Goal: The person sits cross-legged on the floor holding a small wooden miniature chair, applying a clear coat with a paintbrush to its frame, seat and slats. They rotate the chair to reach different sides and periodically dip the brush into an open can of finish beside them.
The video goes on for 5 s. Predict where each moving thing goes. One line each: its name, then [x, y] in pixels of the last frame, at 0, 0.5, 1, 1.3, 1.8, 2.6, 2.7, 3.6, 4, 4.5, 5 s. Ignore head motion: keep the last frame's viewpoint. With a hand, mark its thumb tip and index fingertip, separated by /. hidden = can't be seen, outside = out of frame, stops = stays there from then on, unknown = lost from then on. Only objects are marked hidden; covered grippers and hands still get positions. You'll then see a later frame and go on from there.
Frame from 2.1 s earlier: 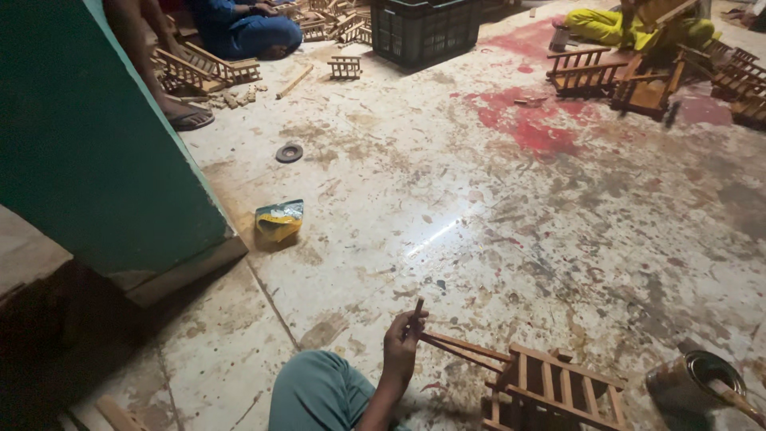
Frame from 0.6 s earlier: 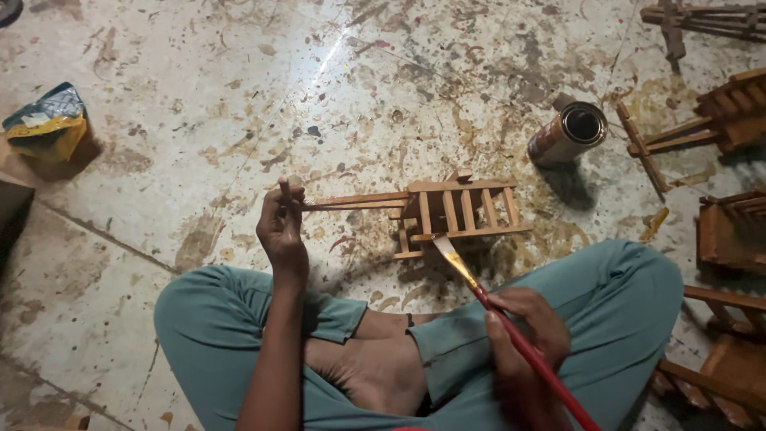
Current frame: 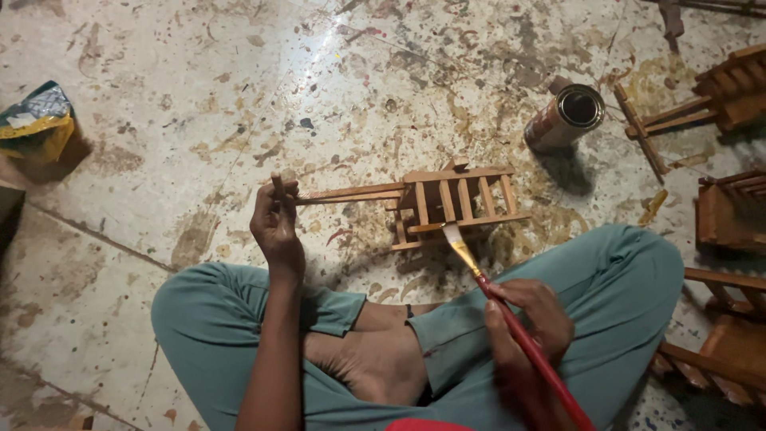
red-handled paintbrush: [517, 328] [520, 329] [526, 326] [529, 327] [532, 327] [552, 332] [558, 332] [574, 334] [579, 335] [586, 321] [591, 322]
right hand: [494, 304]/[499, 292] [499, 304]/[503, 291] [504, 302]/[509, 287] [507, 304]/[512, 289] [513, 301]/[516, 286] [526, 297]/[532, 285] [528, 296]/[535, 285] [543, 291]/[546, 279] [545, 289]/[548, 278] [554, 283]/[556, 272] [561, 282]/[561, 271]

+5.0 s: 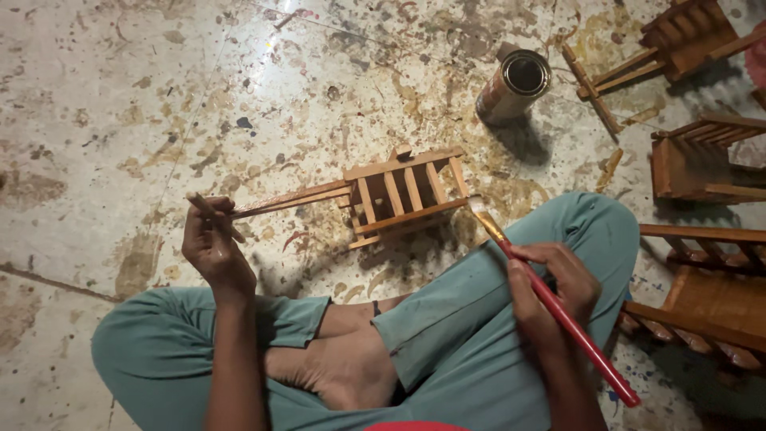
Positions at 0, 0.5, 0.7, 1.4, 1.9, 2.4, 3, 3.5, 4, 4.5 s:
red-handled paintbrush: [551, 299] [562, 303] [557, 293] [506, 313] [457, 324] [459, 323] [456, 326] [463, 320] [473, 321] [472, 315]
right hand: [519, 261]/[518, 250] [527, 258]/[526, 247] [527, 257]/[527, 247] [479, 286]/[478, 272] [430, 301]/[429, 287] [431, 302]/[431, 287] [431, 301]/[433, 290] [440, 297]/[441, 285] [447, 296]/[448, 284] [450, 296]/[449, 280]

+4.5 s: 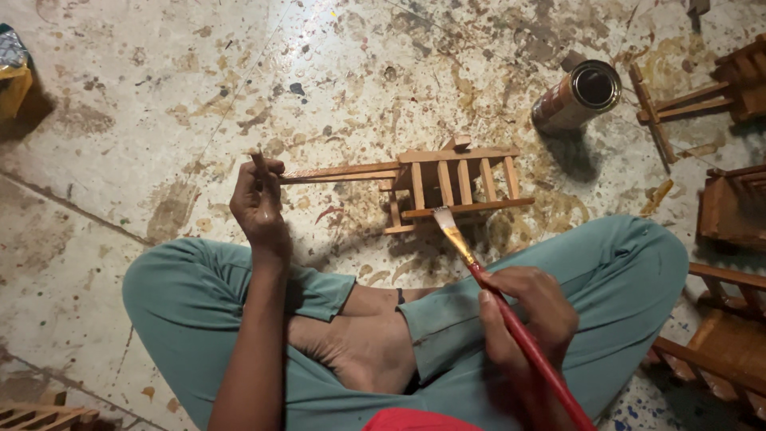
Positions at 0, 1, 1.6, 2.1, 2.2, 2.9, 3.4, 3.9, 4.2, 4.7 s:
red-handled paintbrush: [510, 318] [521, 318] [531, 319] [537, 322] [541, 321] [497, 322] [490, 320] [530, 316] [548, 305] [556, 306]
right hand: [489, 296]/[492, 280] [498, 292]/[504, 280] [506, 294]/[513, 281] [512, 295]/[518, 280] [515, 293]/[520, 279] [472, 300]/[475, 288] [461, 293]/[465, 278] [483, 282]/[484, 268] [493, 276]/[489, 258] [506, 275]/[505, 261]

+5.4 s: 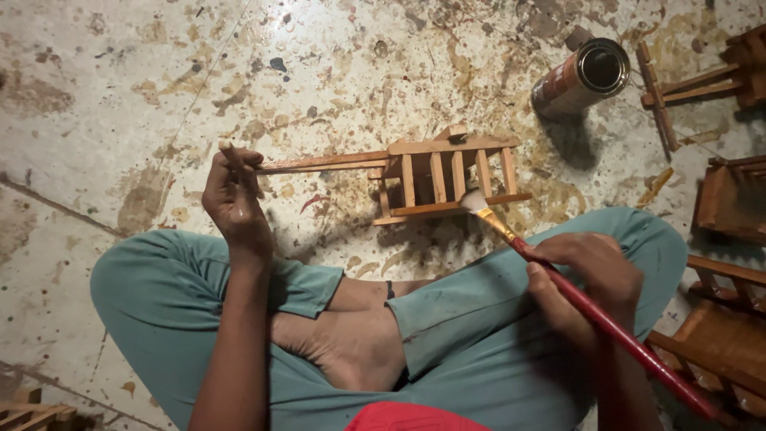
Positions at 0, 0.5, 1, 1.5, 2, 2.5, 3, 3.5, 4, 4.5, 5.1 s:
miniature wooden cart with slatted sides: [438, 177] [438, 178] [437, 174] [418, 153] [412, 145] [400, 139] [406, 144] [413, 147] stops
red-handled paintbrush: [586, 305] [610, 307] [631, 318] [624, 277] [614, 185] [604, 129] [568, 147] [508, 168] [516, 166] [514, 169] [523, 166]
left hand: [238, 160]/[256, 161] [238, 160]/[256, 163] [239, 160]/[254, 160] [250, 157]/[254, 145] [250, 157]/[233, 135] [240, 180]/[252, 170] [245, 194]/[261, 186] [250, 193]/[265, 188] stops
right hand: [535, 267]/[535, 251] [564, 264]/[562, 251] [599, 273]/[602, 265] [592, 239]/[592, 221] [597, 161]/[576, 149] [602, 107]/[584, 114] [576, 138]/[560, 115] [498, 165]/[491, 145] [503, 162]/[492, 142] [496, 162]/[489, 143] [498, 156]/[489, 142]

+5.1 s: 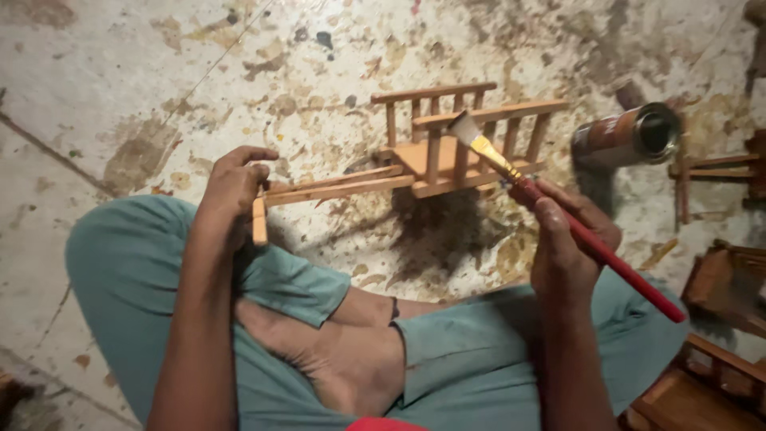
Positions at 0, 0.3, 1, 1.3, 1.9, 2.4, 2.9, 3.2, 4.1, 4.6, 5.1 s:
miniature wooden cart with slatted sides: [440, 153] [427, 162] [423, 159] [427, 161] [430, 165] [436, 164] [438, 164] [443, 161] [438, 161] stops
red-handled paintbrush: [567, 219] [537, 214] [552, 214] [557, 219] [575, 228] [568, 222] [528, 247] [519, 257] [557, 256] [577, 252] [575, 246]
right hand: [544, 203]/[537, 185] [526, 204]/[519, 184] [538, 201]/[527, 182] [542, 203]/[531, 186] [558, 212]/[545, 194] [558, 208]/[543, 191] [498, 228]/[503, 202] [493, 237]/[497, 207] [531, 224]/[531, 203] [549, 217]/[546, 197] [554, 215]/[555, 195]

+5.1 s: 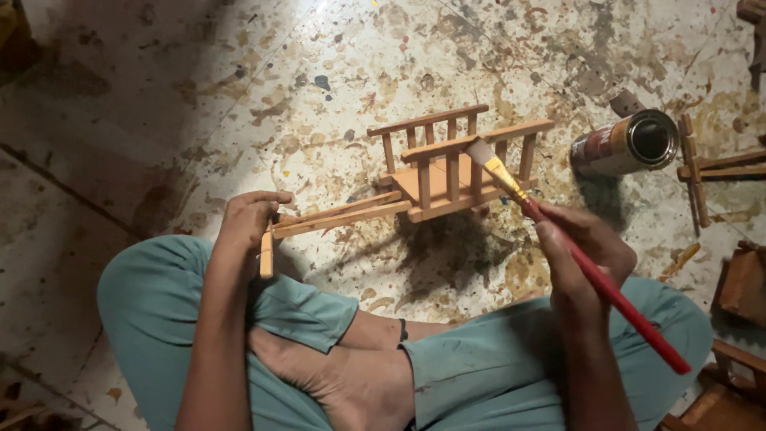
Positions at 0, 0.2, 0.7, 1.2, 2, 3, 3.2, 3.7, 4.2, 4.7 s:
miniature wooden cart with slatted sides: [436, 180] [436, 182] [436, 180] [437, 180] [425, 181] [409, 182] [408, 184] [422, 178] [438, 174] [441, 174]
red-handled paintbrush: [577, 256] [599, 254] [616, 242] [600, 254] [629, 239] [702, 151] [742, 184] [728, 230] [618, 276] [581, 262]
left hand: [272, 207]/[289, 201] [272, 207]/[289, 202] [271, 207]/[288, 201] [273, 208]/[289, 202] [269, 213]/[285, 203] [257, 209]/[270, 203] [255, 209]/[267, 204] [260, 205]/[275, 198] [269, 201]/[285, 195] [266, 206]/[281, 198]
right hand: [552, 227]/[551, 207] [567, 222]/[562, 203] [588, 206]/[581, 191] [578, 209]/[584, 195] [599, 201]/[609, 181] [655, 135]/[655, 142] [693, 152]/[686, 159] [698, 188]/[691, 187] [603, 239]/[598, 227] [567, 229]/[567, 219]

